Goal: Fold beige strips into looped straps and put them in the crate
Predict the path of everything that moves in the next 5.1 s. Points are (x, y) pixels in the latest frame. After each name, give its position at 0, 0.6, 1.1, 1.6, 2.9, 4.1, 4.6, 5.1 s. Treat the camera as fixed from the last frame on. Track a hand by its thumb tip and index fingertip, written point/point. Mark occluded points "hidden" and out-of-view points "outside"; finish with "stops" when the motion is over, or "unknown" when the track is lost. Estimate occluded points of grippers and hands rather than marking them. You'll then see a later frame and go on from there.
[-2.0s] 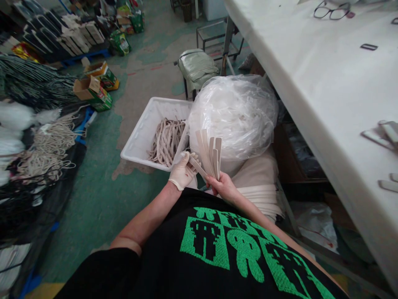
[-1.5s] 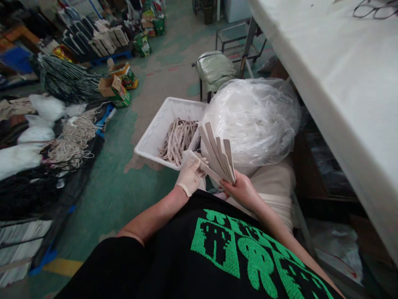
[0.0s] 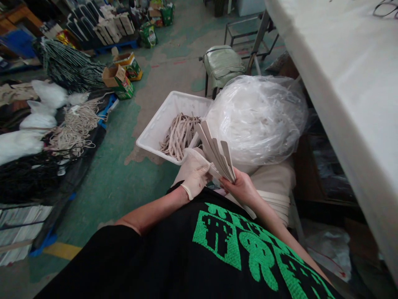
bunch of beige strips: (219, 155) (228, 155) (223, 188) (255, 174) (307, 129) (258, 166) (233, 168) (256, 171)
beige strip: (204, 163) (214, 169) (210, 168) (209, 179) (242, 188) (194, 168) hidden hidden
left hand: (211, 163)/(212, 163) (215, 165)/(218, 162) (211, 166)/(217, 165) (194, 157)/(202, 157) (235, 182)/(237, 177) (173, 136)/(175, 139) (189, 101)/(188, 98) unknown
right hand: (220, 179)/(223, 180) (226, 176)/(227, 176) (225, 186)/(223, 187) (236, 188)/(235, 190) (270, 155)/(255, 153) (244, 182)/(242, 188) (231, 179)/(230, 181) (259, 181)/(256, 178)

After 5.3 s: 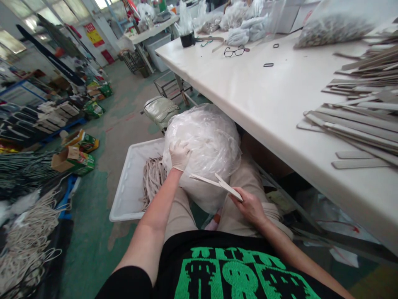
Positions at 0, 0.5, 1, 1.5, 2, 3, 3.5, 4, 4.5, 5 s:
bunch of beige strips: (225, 186) (243, 170) (200, 181) (203, 182) (207, 180) (284, 214) (280, 232) (274, 231) (272, 230) (263, 226)
beige strip: hidden hidden hidden hidden hidden (247, 198) (239, 218) (236, 215) stops
translucent plastic sleeve: hidden (182, 178) (197, 207) (202, 208) (203, 204) (207, 199) (208, 190) stops
left hand: (191, 151)/(192, 154) (175, 195)/(181, 189) (199, 231)/(203, 221) (199, 211)/(218, 225) (211, 216)/(217, 218) (213, 196)/(214, 203) (213, 186)/(214, 191) stops
right hand: (231, 195)/(229, 192) (231, 187)/(229, 190) (196, 204)/(203, 210) (200, 206)/(208, 210) (201, 204)/(209, 208) (275, 240)/(274, 252) (277, 265)/(287, 278) (269, 255)/(275, 266) (269, 251)/(273, 260) (266, 248)/(271, 257)

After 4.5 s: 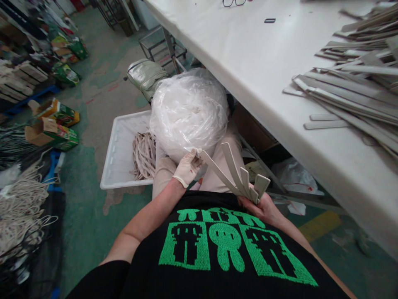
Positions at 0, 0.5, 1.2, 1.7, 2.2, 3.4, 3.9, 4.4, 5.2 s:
bunch of beige strips: (245, 182) (238, 180) (230, 181) (238, 178) (192, 163) (142, 172) (152, 174) (148, 171) (158, 165)
beige strip: (217, 170) (215, 172) (214, 172) (215, 172) (173, 167) (133, 184) (138, 183) (140, 181) (149, 178)
translucent plastic sleeve: (194, 150) (193, 149) (194, 149) (194, 150) (162, 160) (126, 183) (125, 182) (127, 180) (140, 176)
left hand: (197, 147)/(198, 151) (198, 147)/(197, 152) (197, 148)/(198, 152) (200, 151)/(199, 153) (173, 171)/(169, 168) (137, 186)/(143, 185) (136, 182)/(139, 181) (146, 180)/(150, 178) (149, 177)/(153, 176)
right hand: (240, 196)/(242, 203) (238, 195)/(240, 202) (237, 198)/(239, 198) (235, 195)/(240, 204) (190, 183)/(195, 188) (148, 188)/(153, 186) (155, 186)/(161, 185) (154, 183)/(159, 181) (159, 180)/(165, 179)

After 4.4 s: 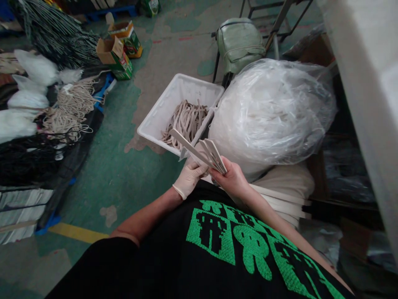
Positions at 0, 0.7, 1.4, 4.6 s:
bunch of beige strips: (210, 155) (222, 155) (218, 167) (233, 142)
beige strip: (197, 159) (206, 162) (204, 159) (179, 107)
translucent plastic sleeve: (186, 150) (199, 154) (201, 156) (181, 121)
left hand: (205, 163)/(205, 162) (210, 163)/(209, 162) (217, 164)/(217, 162) (173, 72)/(177, 75)
right hand: (211, 170)/(215, 171) (217, 172)/(220, 173) (220, 173)/(216, 170) (225, 155)/(216, 156)

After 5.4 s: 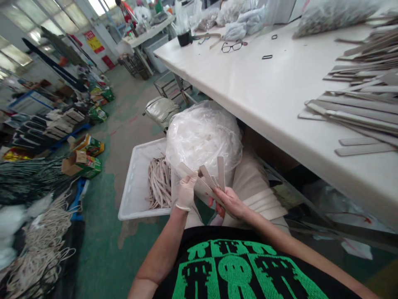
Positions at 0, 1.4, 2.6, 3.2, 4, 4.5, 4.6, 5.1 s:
bunch of beige strips: (216, 179) (213, 175) (176, 157) (194, 202) (185, 205) (177, 199) (183, 202) (183, 203)
beige strip: hidden (194, 178) (165, 160) (181, 215) (178, 212) (161, 206) (165, 211) (162, 211)
translucent plastic sleeve: hidden (180, 189) (141, 218) (159, 215) (162, 210) (147, 202) (145, 207) (146, 211)
right hand: (212, 186)/(208, 202) (206, 188)/(205, 196) (173, 168)/(177, 172) (191, 223)/(203, 232) (189, 218)/(195, 222) (184, 217)/(180, 211) (183, 219)/(179, 210) (185, 213)/(178, 203)

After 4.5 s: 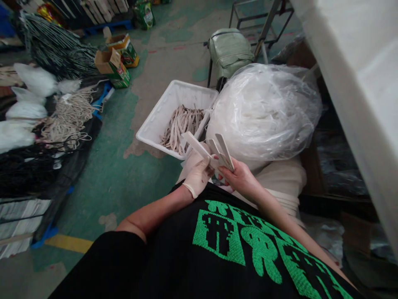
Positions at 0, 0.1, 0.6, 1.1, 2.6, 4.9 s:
bunch of beige strips: (222, 154) (228, 159) (224, 160) (224, 156) (224, 170) (211, 160)
beige strip: (200, 149) (202, 156) (200, 154) (205, 153) (208, 155) (168, 115)
translucent plastic sleeve: (188, 139) (184, 142) (186, 145) (197, 148) hidden (173, 131)
right hand: (222, 172)/(216, 164) (222, 173)/(216, 163) (223, 168)/(217, 157) (224, 169)/(218, 157) (228, 170)/(222, 169) (214, 164)/(210, 159)

